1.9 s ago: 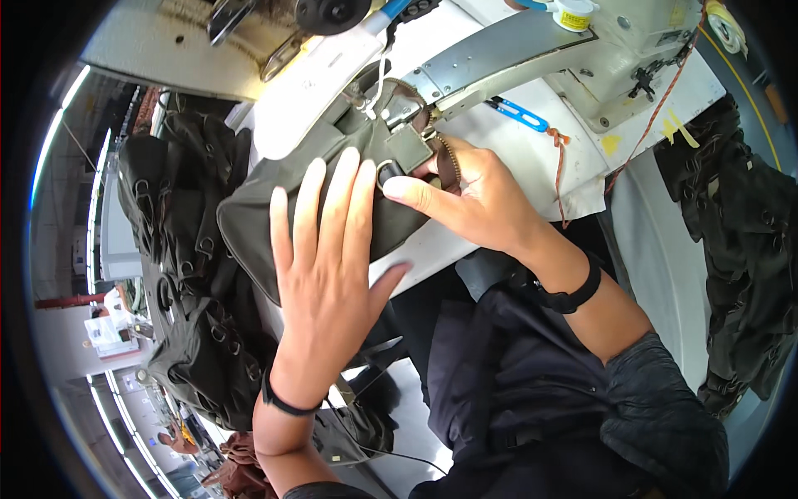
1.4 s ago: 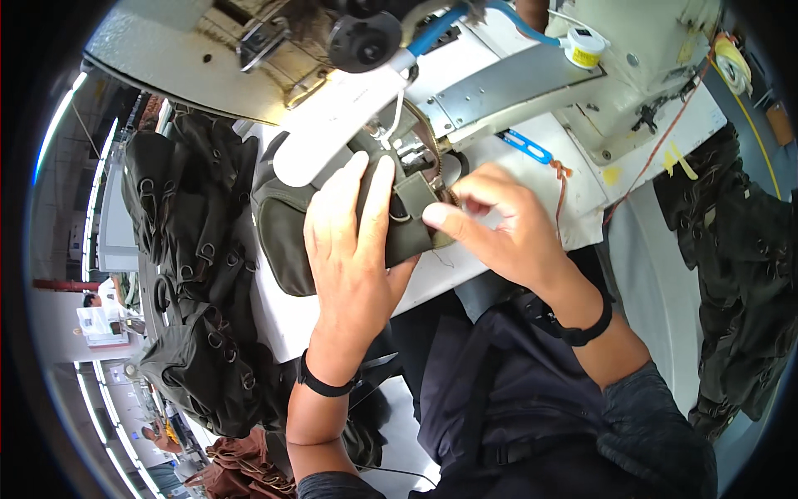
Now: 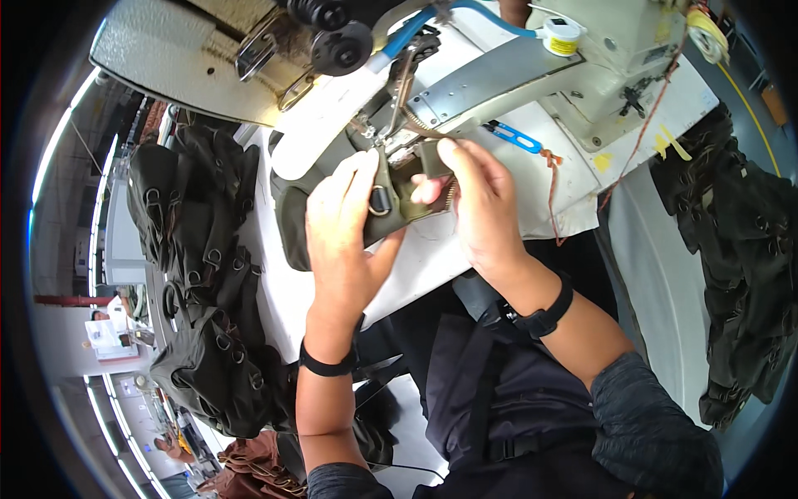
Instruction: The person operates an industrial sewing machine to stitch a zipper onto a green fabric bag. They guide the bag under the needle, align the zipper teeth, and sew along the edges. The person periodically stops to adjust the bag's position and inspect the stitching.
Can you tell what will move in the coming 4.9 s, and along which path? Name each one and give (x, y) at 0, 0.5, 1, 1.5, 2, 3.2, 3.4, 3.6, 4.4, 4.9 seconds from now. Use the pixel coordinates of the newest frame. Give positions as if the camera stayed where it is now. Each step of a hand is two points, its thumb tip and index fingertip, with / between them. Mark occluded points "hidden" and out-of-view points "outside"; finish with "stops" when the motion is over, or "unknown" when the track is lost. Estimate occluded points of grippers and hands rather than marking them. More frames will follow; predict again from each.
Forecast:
green fabric zipper bag: (349, 200) (336, 210) (327, 208) (320, 204) (326, 197) (314, 200) (316, 204) (312, 201) (316, 195) (324, 199)
left hand: (390, 228)/(374, 158) (412, 245)/(382, 170) (421, 225)/(385, 171) (403, 209)/(375, 165) (394, 189)/(379, 185) (385, 175)/(377, 172) (384, 176)/(377, 174) (378, 172)/(368, 165) (389, 193)/(385, 170) (417, 221)/(388, 172)
right hand: (444, 147)/(426, 155) (408, 213)/(405, 201) (423, 212)/(416, 212) (423, 184)/(407, 185) (470, 127)/(406, 181) (439, 132)/(413, 162) (424, 163)/(416, 191) (427, 151)/(412, 177) (421, 189)/(415, 182) (422, 185)/(400, 182)

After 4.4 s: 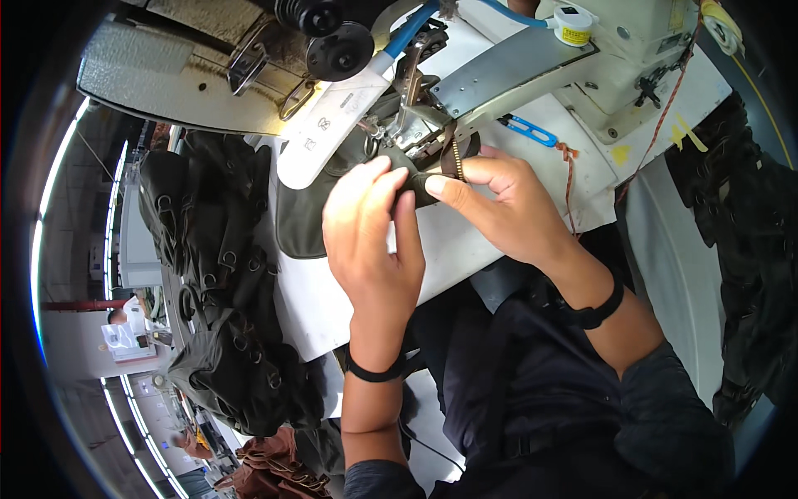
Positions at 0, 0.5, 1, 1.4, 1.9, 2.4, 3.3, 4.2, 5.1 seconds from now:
green fabric zipper bag: (327, 200) (335, 203) (330, 200) (328, 191) (320, 181) (318, 173) (322, 166) (322, 180) (318, 173)
left hand: (401, 195)/(396, 172) (431, 222)/(399, 174) (426, 210)/(389, 162) (394, 213)/(392, 167) (398, 211)/(394, 163) (384, 212)/(398, 165) (386, 211)/(400, 178) (390, 228)/(394, 171) (398, 225)/(413, 161)
right hand: (434, 190)/(428, 182) (435, 186)/(412, 183) (427, 163)/(412, 175) (423, 152)/(432, 180) (424, 140)/(458, 164) (440, 129)/(430, 121) (461, 132)/(448, 107) (416, 141)/(417, 126) unknown

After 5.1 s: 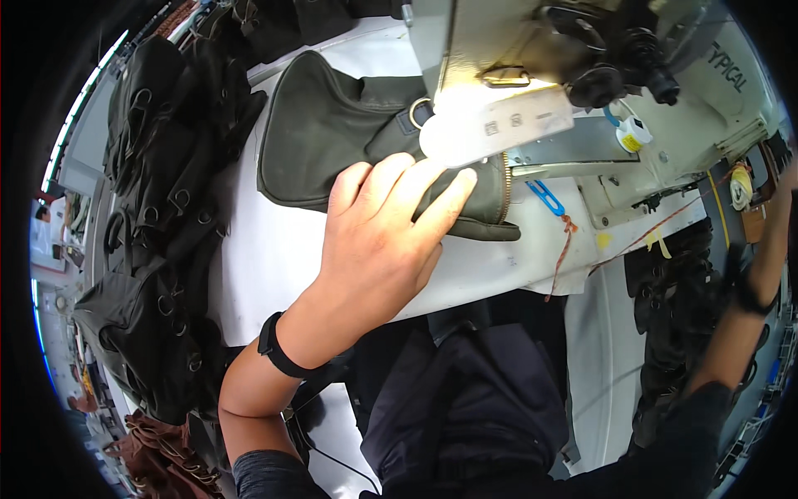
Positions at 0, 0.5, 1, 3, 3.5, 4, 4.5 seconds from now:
green fabric zipper bag: (355, 143) (361, 141) (358, 144) (353, 153) (349, 158) (359, 152) (373, 158)
left hand: (413, 234)/(467, 179) (413, 229)/(465, 175) (407, 224)/(465, 169) (399, 233)/(462, 173) (404, 231)/(456, 178) (483, 183)/(467, 177) (475, 234)/(465, 230)

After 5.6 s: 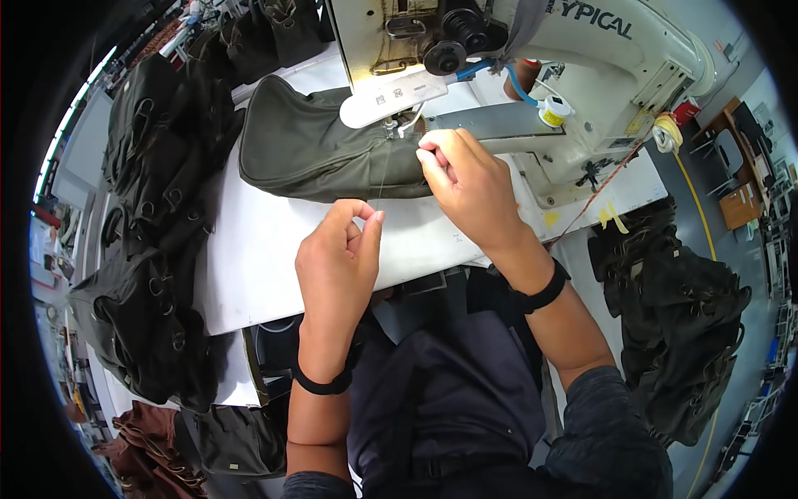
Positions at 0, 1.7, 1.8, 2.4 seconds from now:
left hand: (376, 217)/(368, 222) (423, 172)/(393, 149) (424, 170)/(391, 148) (344, 188)/(371, 155)
right hand: (424, 158)/(430, 147) (493, 186)/(481, 181) (503, 185)/(491, 179) (434, 130)/(425, 129)

